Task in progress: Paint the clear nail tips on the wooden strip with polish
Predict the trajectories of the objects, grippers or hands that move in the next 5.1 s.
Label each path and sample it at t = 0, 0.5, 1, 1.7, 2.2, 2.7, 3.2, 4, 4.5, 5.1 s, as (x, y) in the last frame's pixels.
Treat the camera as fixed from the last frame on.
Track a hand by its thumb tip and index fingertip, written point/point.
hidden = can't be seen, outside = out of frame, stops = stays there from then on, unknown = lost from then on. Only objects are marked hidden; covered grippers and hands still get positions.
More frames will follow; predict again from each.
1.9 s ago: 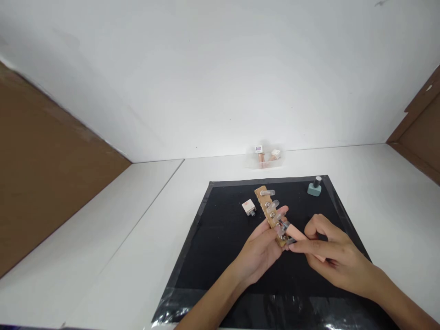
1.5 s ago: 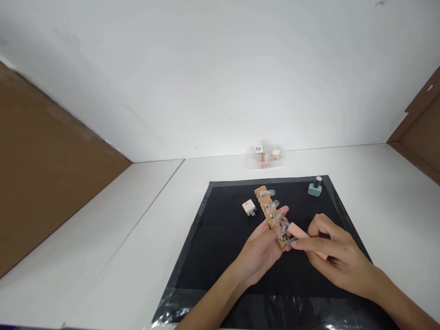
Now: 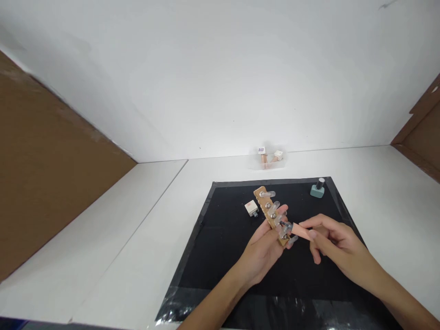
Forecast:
wooden strip with clear nail tips: (272, 216) (272, 216) (274, 218) (283, 225) (282, 226) (281, 225) (280, 225) (277, 223) (269, 215) (271, 216)
polish brush with peach handle: (308, 235) (309, 237) (324, 225) (318, 234) (310, 227) (306, 231) (305, 232) (328, 226) (330, 249) (329, 250)
left hand: (287, 224)/(288, 207) (286, 223)/(287, 207) (288, 226)/(289, 210) (294, 234)/(298, 219) (284, 234)/(295, 224) (282, 232)/(296, 223) (281, 231)/(297, 222) (286, 234)/(292, 209) (275, 228)/(275, 201) (277, 231)/(272, 202)
right hand: (305, 229)/(294, 233) (309, 239)/(291, 234) (320, 227)/(312, 221) (322, 224)/(313, 226) (314, 225)/(312, 225) (307, 230)/(307, 231) (307, 237)/(307, 237) (328, 230)/(330, 233) (326, 244)/(318, 245) (324, 246)/(312, 245)

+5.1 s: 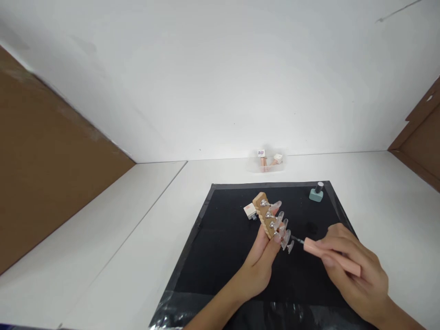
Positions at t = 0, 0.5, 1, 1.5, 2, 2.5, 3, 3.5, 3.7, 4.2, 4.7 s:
wooden strip with clear nail tips: (271, 220) (272, 221) (274, 222) (274, 223) (279, 229) (277, 228) (277, 228) (278, 228) stops
polish brush with peach handle: (328, 255) (325, 251) (319, 258) (320, 261) (317, 234) (305, 238) (304, 240) stops
left hand: (277, 234)/(272, 206) (278, 235)/(277, 210) (280, 236)/(279, 210) (281, 235)/(282, 211) (286, 239)/(295, 220) (283, 238)/(293, 220) (283, 238)/(294, 220) (282, 238)/(294, 221) (283, 238)/(294, 223) (282, 240)/(297, 228) (282, 240)/(298, 228)
right hand: (323, 250)/(312, 250) (321, 251)/(312, 250) (315, 253)/(305, 255) (315, 258)/(307, 260) (315, 234)/(308, 232) (305, 241)/(298, 238) (305, 243)/(295, 245) (307, 243)/(299, 257) (307, 242)/(300, 258) (310, 242)/(301, 260) (309, 241)/(302, 254)

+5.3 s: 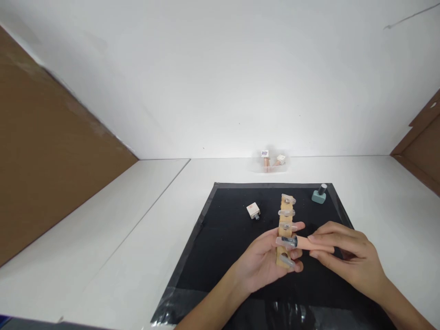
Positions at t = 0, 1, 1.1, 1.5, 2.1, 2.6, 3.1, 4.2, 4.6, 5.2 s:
wooden strip with clear nail tips: (285, 230) (279, 224) (275, 222) (271, 229) (273, 230) (275, 230) (281, 230) (291, 233) stops
polish brush with peach handle: (311, 244) (340, 226) (342, 230) (335, 252) (333, 265) (336, 251) (331, 255) (334, 245) (334, 249) (334, 243)
left hand: (290, 240)/(303, 225) (290, 236)/(293, 212) (285, 234)/(287, 211) (280, 238)/(281, 217) (281, 238)/(281, 215) (284, 239)/(284, 215) (289, 238)/(286, 213) (297, 244)/(296, 217) stops
right hand: (314, 247)/(307, 244) (346, 226)/(336, 224) (344, 230)/(336, 229) (335, 251)/(326, 244) (331, 260)/(321, 257) (335, 250)/(325, 245) (331, 249)/(322, 255) (330, 231)/(337, 252) (332, 230)/(348, 261) (331, 229)/(341, 253)

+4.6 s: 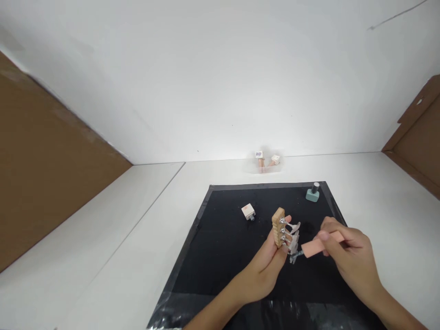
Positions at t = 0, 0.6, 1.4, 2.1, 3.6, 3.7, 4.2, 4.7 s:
left hand: (287, 242)/(287, 214) (285, 243)/(285, 215) (281, 244)/(284, 216) (283, 242)/(285, 216) (289, 245)/(293, 222) stops
right hand: (318, 227)/(333, 256) (317, 226)/(327, 249) (320, 224)/(327, 251) (317, 228)/(324, 253) (319, 229)/(327, 251) (322, 228)/(328, 249) (321, 232)/(323, 251) (319, 235)/(319, 250)

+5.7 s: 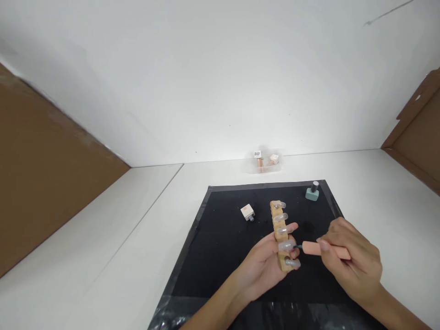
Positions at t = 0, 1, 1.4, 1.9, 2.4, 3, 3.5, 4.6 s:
polish brush with peach handle: (323, 250) (327, 244) (311, 245) (321, 251) (314, 251) (316, 252) (321, 255) (316, 259)
left hand: (290, 246)/(297, 227) (287, 241)/(295, 225) (284, 238)/(292, 225) (283, 241)/(292, 225) (284, 240)/(293, 224) (288, 241)/(295, 225) (289, 243)/(296, 226) (290, 244)/(297, 227)
right hand: (323, 237)/(323, 255) (325, 237)/(319, 241) (311, 244)/(303, 249) (319, 246)/(314, 257) (317, 249)/(313, 262) (319, 251)/(313, 263) (319, 251)/(318, 270) (319, 257)/(310, 270)

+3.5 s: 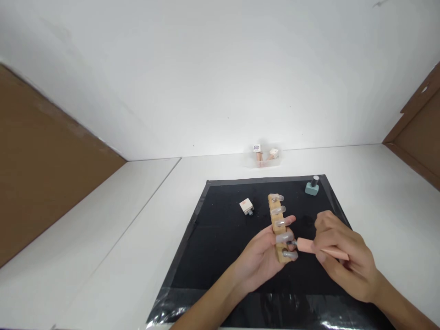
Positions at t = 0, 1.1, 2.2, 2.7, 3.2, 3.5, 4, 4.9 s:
left hand: (288, 237)/(294, 220) (289, 238)/(295, 221) (291, 235)/(295, 219) (290, 236)/(295, 219) (291, 238)/(295, 218) (292, 239)/(296, 220) (293, 245)/(297, 222) (293, 243)/(297, 218)
right hand: (319, 245)/(317, 264) (318, 251)/(308, 264) (315, 250)/(305, 261) (317, 249)/(310, 264) (322, 245)/(320, 262) (325, 241)/(323, 260) (326, 237)/(328, 257) (325, 241)/(331, 264)

